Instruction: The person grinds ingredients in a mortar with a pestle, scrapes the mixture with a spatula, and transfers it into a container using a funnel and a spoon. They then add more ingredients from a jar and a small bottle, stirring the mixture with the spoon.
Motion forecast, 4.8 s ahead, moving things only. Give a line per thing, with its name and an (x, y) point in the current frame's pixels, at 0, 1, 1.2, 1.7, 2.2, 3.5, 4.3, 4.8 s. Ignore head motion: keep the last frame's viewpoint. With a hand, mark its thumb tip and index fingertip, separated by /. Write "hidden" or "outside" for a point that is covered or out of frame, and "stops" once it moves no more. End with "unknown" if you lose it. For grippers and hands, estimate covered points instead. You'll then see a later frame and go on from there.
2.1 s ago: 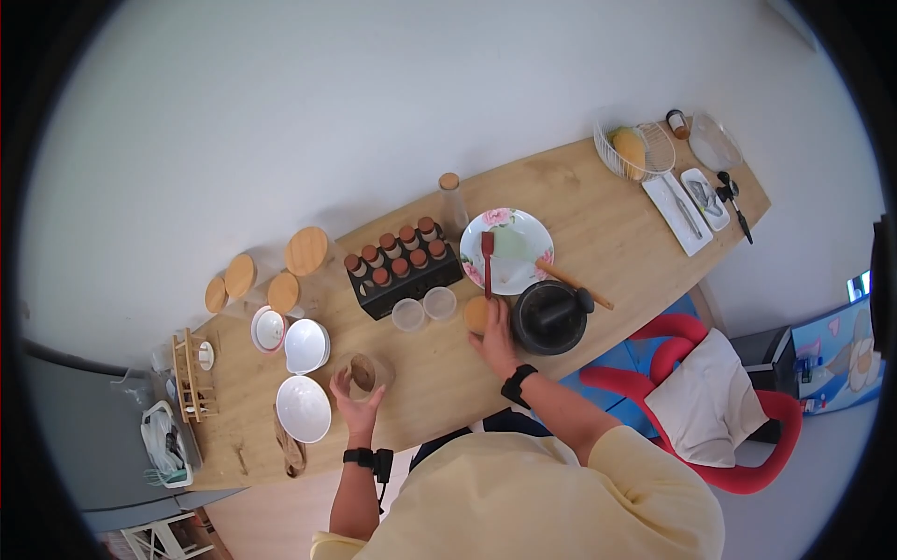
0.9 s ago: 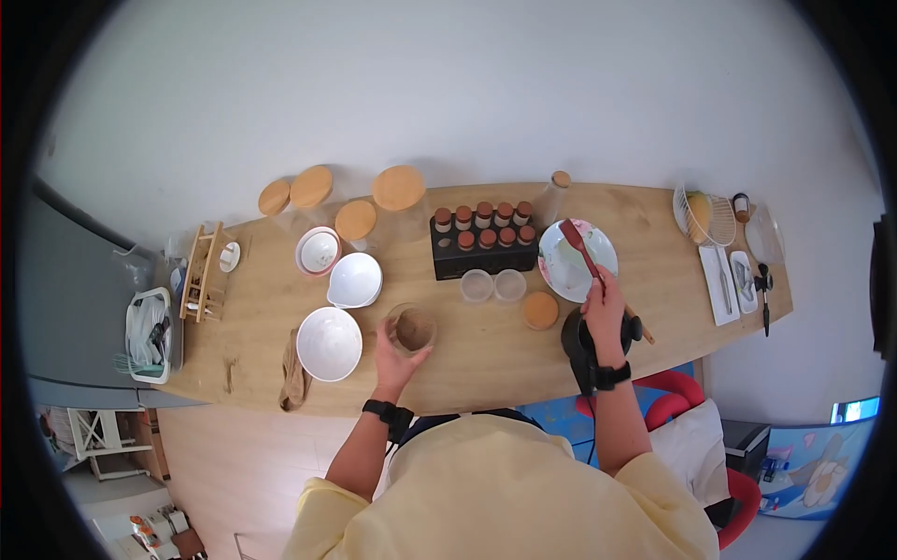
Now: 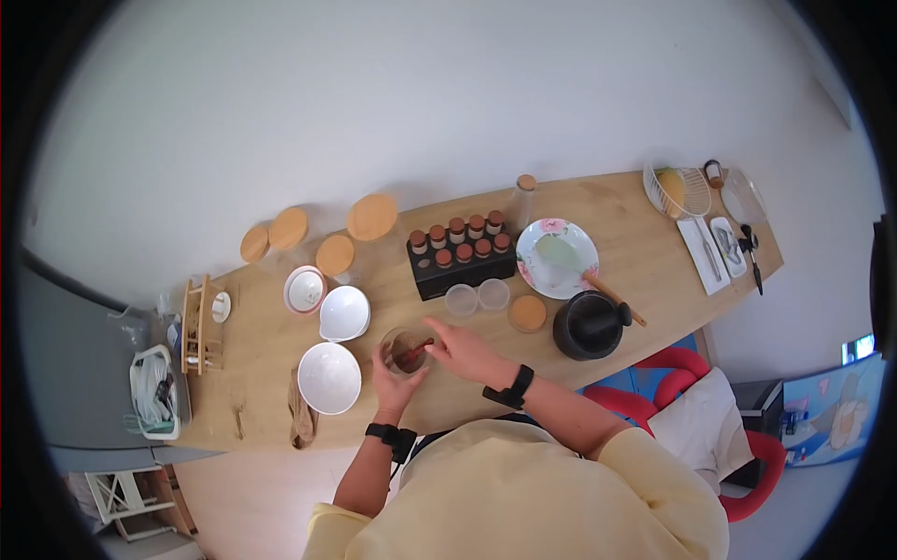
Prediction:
glass jar of brown powder: (405, 351) (504, 336) stops
red spoon: (416, 350) (515, 339) stops
left hand: (426, 369)/(386, 341) (514, 359)/(483, 321) (512, 361)/(480, 322) (405, 383)/(406, 375) (402, 395)/(383, 379) (401, 378)/(394, 371) unknown
right hand: (433, 344)/(427, 323) (588, 336)/(588, 326) (593, 315)/(593, 304) (492, 253)/(489, 238) (471, 261)/(466, 252) (472, 241)/(465, 228) (467, 258)/(464, 248) (448, 267)/(444, 257)

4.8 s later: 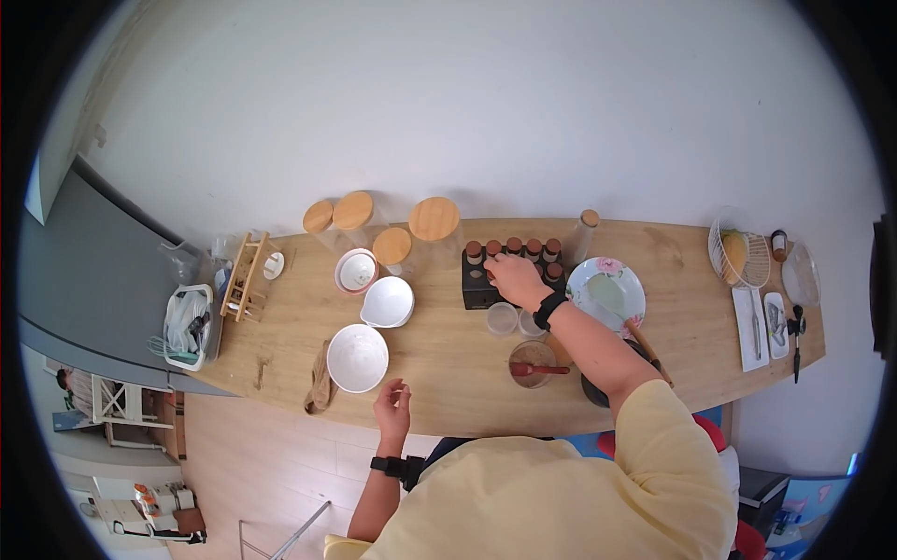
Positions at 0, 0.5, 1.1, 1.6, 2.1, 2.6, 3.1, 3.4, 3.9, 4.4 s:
glass spice tube: (493, 274) (467, 329) (485, 383) (453, 381) (446, 388) (468, 364) (472, 355) (468, 361) (466, 380) (455, 388)
brown-topped tube stopper: (492, 269) (491, 301) (505, 372) (472, 377) (465, 384) (598, 375) (557, 389) stops
left hand: (407, 388)/(402, 381) (444, 361)/(427, 341) (497, 397)/(493, 378) (465, 395)/(462, 380) (456, 401)/(457, 382) (474, 380)/(476, 378) (483, 362)/(479, 347) (479, 368)/(475, 350) (476, 383)/(471, 360) (464, 389)/(458, 368)
right hand: (496, 284)/(494, 273) (493, 312)/(491, 296) (489, 369)/(508, 377) (458, 384)/(469, 371) (448, 402)/(453, 368) (593, 385)/(603, 369) (552, 399)/(559, 396) (564, 399)/(569, 393) (597, 306)/(611, 301) (576, 299)/(585, 302)

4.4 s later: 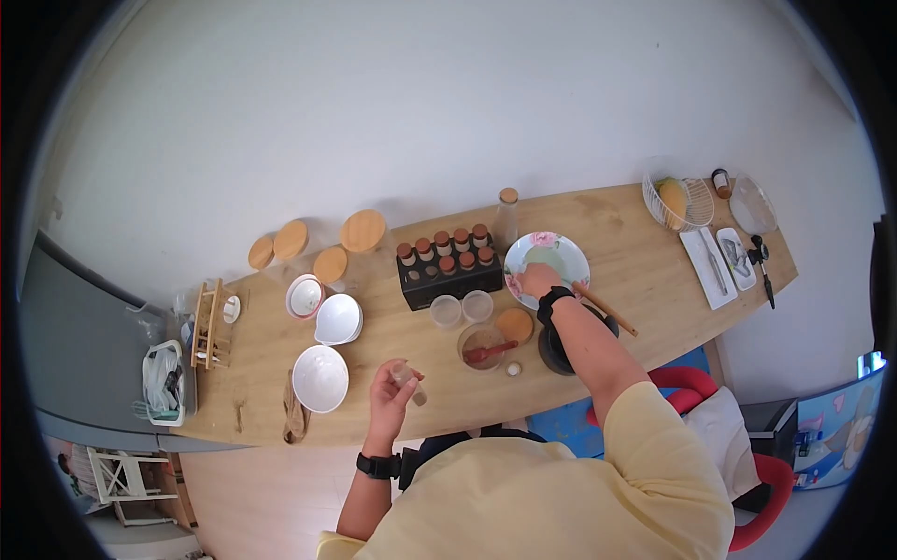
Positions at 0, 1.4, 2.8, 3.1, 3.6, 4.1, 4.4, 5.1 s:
red spoon: (491, 350) (491, 350) (496, 337) (495, 339) (497, 340) (512, 333) (520, 333) (505, 336)
glass spice tube: (409, 384) hidden hidden hidden hidden hidden hidden (444, 382)
translucent plastic funnel: (533, 284) (455, 362) (427, 365) (433, 367) (438, 367) (445, 363) (448, 360) (453, 361)
left hand: (416, 381)/(406, 362) (455, 394)/(456, 346) (430, 382)/(422, 362) (439, 383)/(427, 363) (445, 382)/(432, 363) (453, 377)/(440, 358) (457, 373)/(444, 354) (455, 376)/(455, 355)
right hand: (515, 277)/(526, 278) (468, 386)/(477, 382) (507, 350)/(509, 342) (499, 338)/(503, 335) (505, 328)/(508, 331) (532, 317)/(528, 321) (544, 317)/(539, 321) (538, 315)/(529, 322)

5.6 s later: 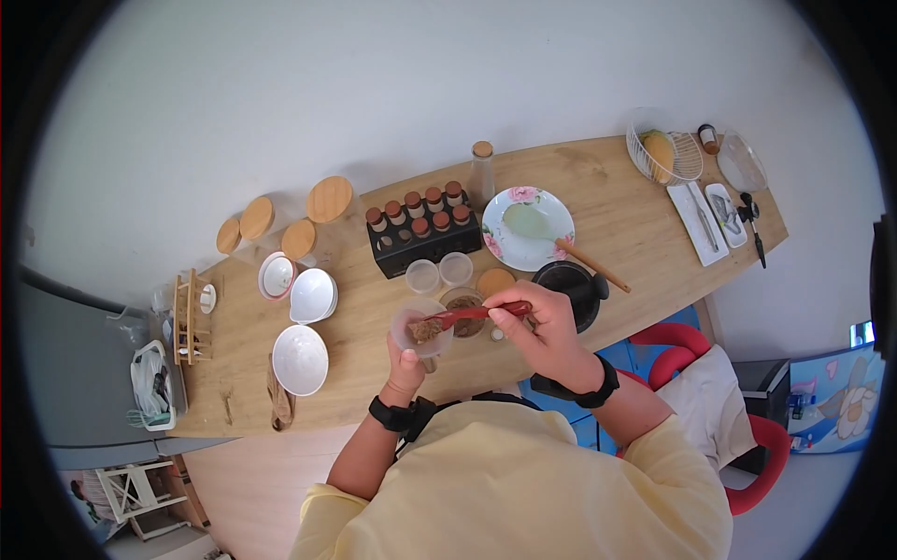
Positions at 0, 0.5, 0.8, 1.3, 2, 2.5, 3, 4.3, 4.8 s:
red spoon: (472, 312) (458, 334) (458, 344) (500, 289) (482, 306) (481, 304) (494, 301) (455, 333) (508, 292)
translucent plastic funnel: (422, 328) (414, 329) (416, 336) (388, 337) (383, 330) (394, 329) (411, 326) (410, 327) (406, 347)
left hand: (407, 353)/(423, 318) (397, 358)/(415, 319) (407, 373)/(410, 323) (376, 363)/(387, 323) (377, 356)/(385, 325) (392, 353)/(398, 327) (411, 344)/(411, 327) (394, 356)/(417, 317) (414, 382)/(399, 323)
right hand: (494, 312)/(491, 304) (483, 343)/(479, 331) (483, 364)/(478, 348) (530, 292)/(526, 285) (482, 301)/(485, 299) (488, 291)/(489, 293) (518, 280)/(514, 284) (486, 348)/(476, 333) (532, 294)/(530, 287)

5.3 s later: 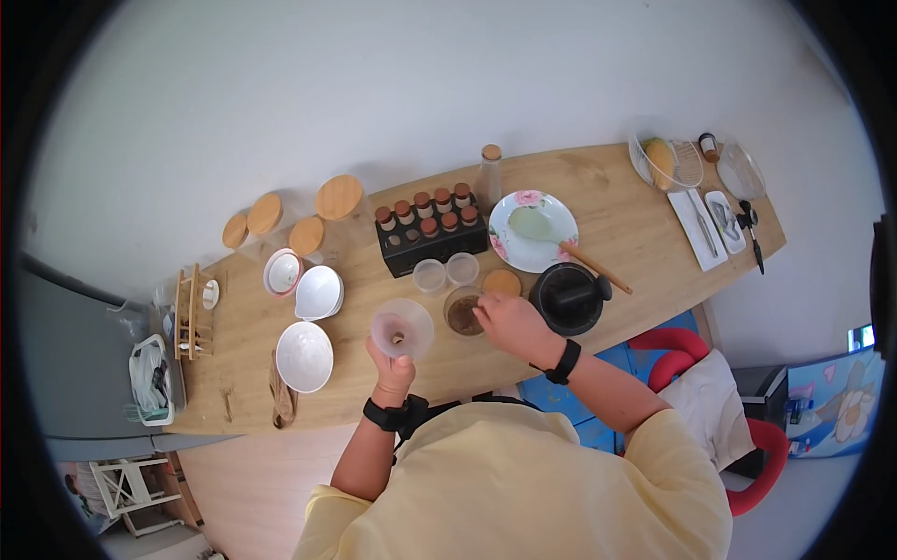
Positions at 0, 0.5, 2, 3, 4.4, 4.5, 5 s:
red spoon: (481, 307) (482, 305) (496, 297) (470, 334) (476, 305) stops
glass spice tube: hidden hidden hidden (427, 361) (391, 347) stops
translucent plastic funnel: (402, 330) (401, 322) (431, 329) (412, 322) (374, 328) (355, 316) (354, 315)
left hand: (406, 356)/(400, 320) (403, 348)/(400, 317) (429, 340)/(433, 333) (385, 345)/(422, 318) (381, 352)/(369, 317) (336, 332)/(365, 309) (335, 339)/(363, 311)
right hand: (479, 314)/(486, 309) (483, 296)/(486, 297) (531, 268)/(523, 278) (505, 357)/(493, 344) (481, 309)/(482, 303) (480, 308)/(482, 302) (478, 298)/(479, 300)

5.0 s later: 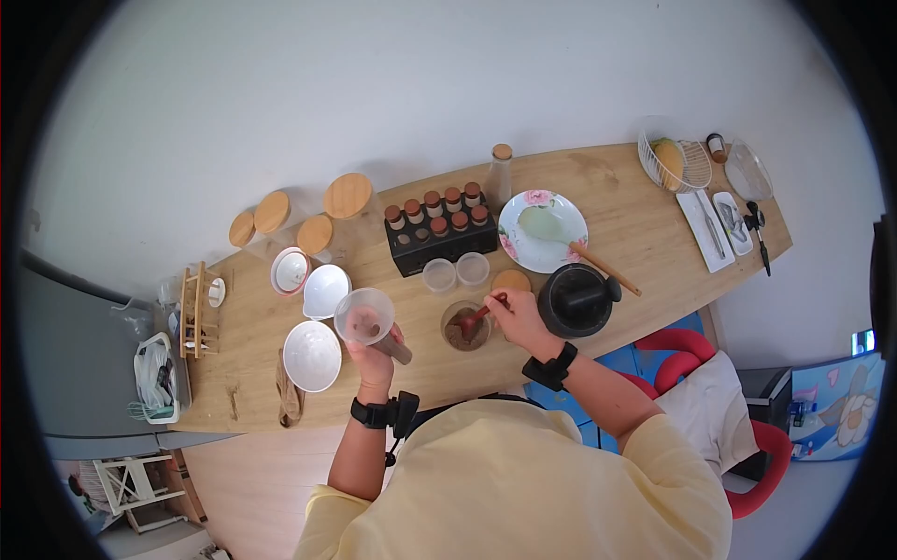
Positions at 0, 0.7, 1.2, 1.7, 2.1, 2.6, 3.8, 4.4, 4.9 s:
red spoon: (484, 311) (507, 307) (505, 312) (477, 332) (474, 362) (528, 313) (495, 326) (491, 325) (484, 322)
glass spice tube: (395, 349) hidden hidden (429, 376) (429, 378) hidden (404, 375) (394, 382) (397, 374)
translucent plastic funnel: (364, 316) (413, 331) (433, 341) (424, 337) (416, 341) (407, 352) (357, 355) (333, 363) (358, 357)
left hand: (345, 340)/(373, 311) (409, 350)/(409, 330) (436, 357)/(427, 339) (402, 358)/(434, 332) (394, 373)/(426, 332) (410, 392)/(402, 337) (329, 402)/(369, 328) (298, 411)/(353, 325) (343, 420)/(363, 333)
right hand: (488, 299)/(489, 301) (529, 284)/(523, 291) (539, 282)/(530, 292) (501, 336)/(493, 326) (504, 388)/(493, 372) (577, 308)/(566, 301) (509, 328)/(509, 322) (497, 328)/(497, 320) (487, 327)/(487, 320)

